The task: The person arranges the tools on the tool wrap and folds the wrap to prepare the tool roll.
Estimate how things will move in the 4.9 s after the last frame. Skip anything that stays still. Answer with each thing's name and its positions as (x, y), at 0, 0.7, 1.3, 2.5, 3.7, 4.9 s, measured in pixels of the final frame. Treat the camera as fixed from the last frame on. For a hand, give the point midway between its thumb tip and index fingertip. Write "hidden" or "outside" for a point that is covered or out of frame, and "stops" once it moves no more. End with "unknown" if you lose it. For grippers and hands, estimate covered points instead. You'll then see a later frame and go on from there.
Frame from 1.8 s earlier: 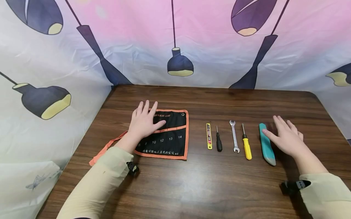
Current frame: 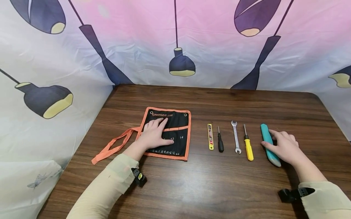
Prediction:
teal utility knife: (269, 145) (271, 145) (271, 145) (272, 144) (266, 137) (237, 132)
left hand: (166, 129) (168, 131) (168, 135) (164, 134) (159, 140) (168, 146)
right hand: (262, 136) (264, 137) (265, 139) (266, 141) (264, 138) (235, 135)

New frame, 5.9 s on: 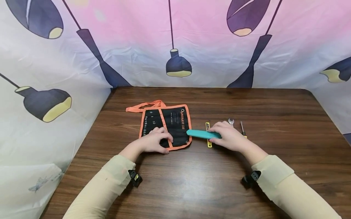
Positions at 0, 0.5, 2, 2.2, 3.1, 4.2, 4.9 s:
teal utility knife: (206, 135) (195, 140) (188, 143) (186, 143) (183, 142) (175, 143) (174, 143)
right hand: (204, 137) (194, 142) (186, 142) (190, 143) (188, 143) (178, 143) (176, 144)

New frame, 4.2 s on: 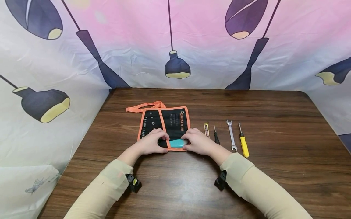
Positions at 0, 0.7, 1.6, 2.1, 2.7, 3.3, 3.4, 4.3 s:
yellow-handled screwdriver: (243, 142) (243, 142) (243, 142) (243, 142) (243, 142) (243, 142) (246, 145) (251, 143)
right hand: (178, 144) (175, 145) (169, 144) (170, 144) (213, 130) (232, 135) (234, 136) (245, 141)

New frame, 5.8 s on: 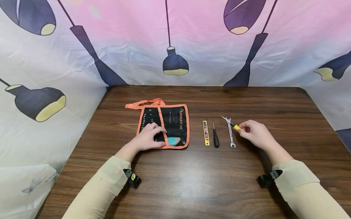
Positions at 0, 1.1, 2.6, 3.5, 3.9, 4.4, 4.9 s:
yellow-handled screwdriver: (237, 128) (204, 128) (176, 134) (175, 134) (175, 134) (171, 133) (171, 134)
right hand: (236, 131) (201, 130) (176, 135) (182, 134) (183, 134) (177, 133) (175, 133)

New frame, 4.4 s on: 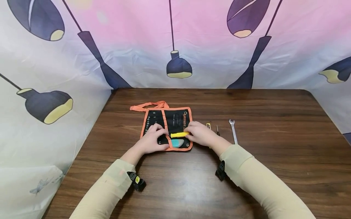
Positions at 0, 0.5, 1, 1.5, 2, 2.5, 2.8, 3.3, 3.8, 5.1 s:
left hand: (164, 141) (164, 141) (164, 141) (164, 138) (164, 139) (164, 140) (164, 140) (165, 140) (164, 135) (165, 131)
right hand: (181, 135) (178, 135) (174, 135) (179, 134) (176, 135) (171, 135) (170, 135) (171, 135) (171, 134) (218, 125)

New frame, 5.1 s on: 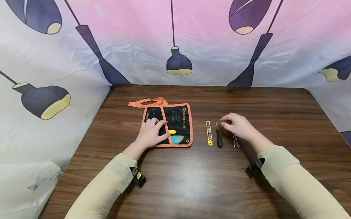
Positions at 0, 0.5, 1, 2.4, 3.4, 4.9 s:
silver open-end wrench: (235, 137) (235, 137) (234, 133) (238, 129) (239, 128) (238, 123)
right hand: (217, 123) (227, 126) (231, 131) (237, 136) (237, 136) (241, 129)

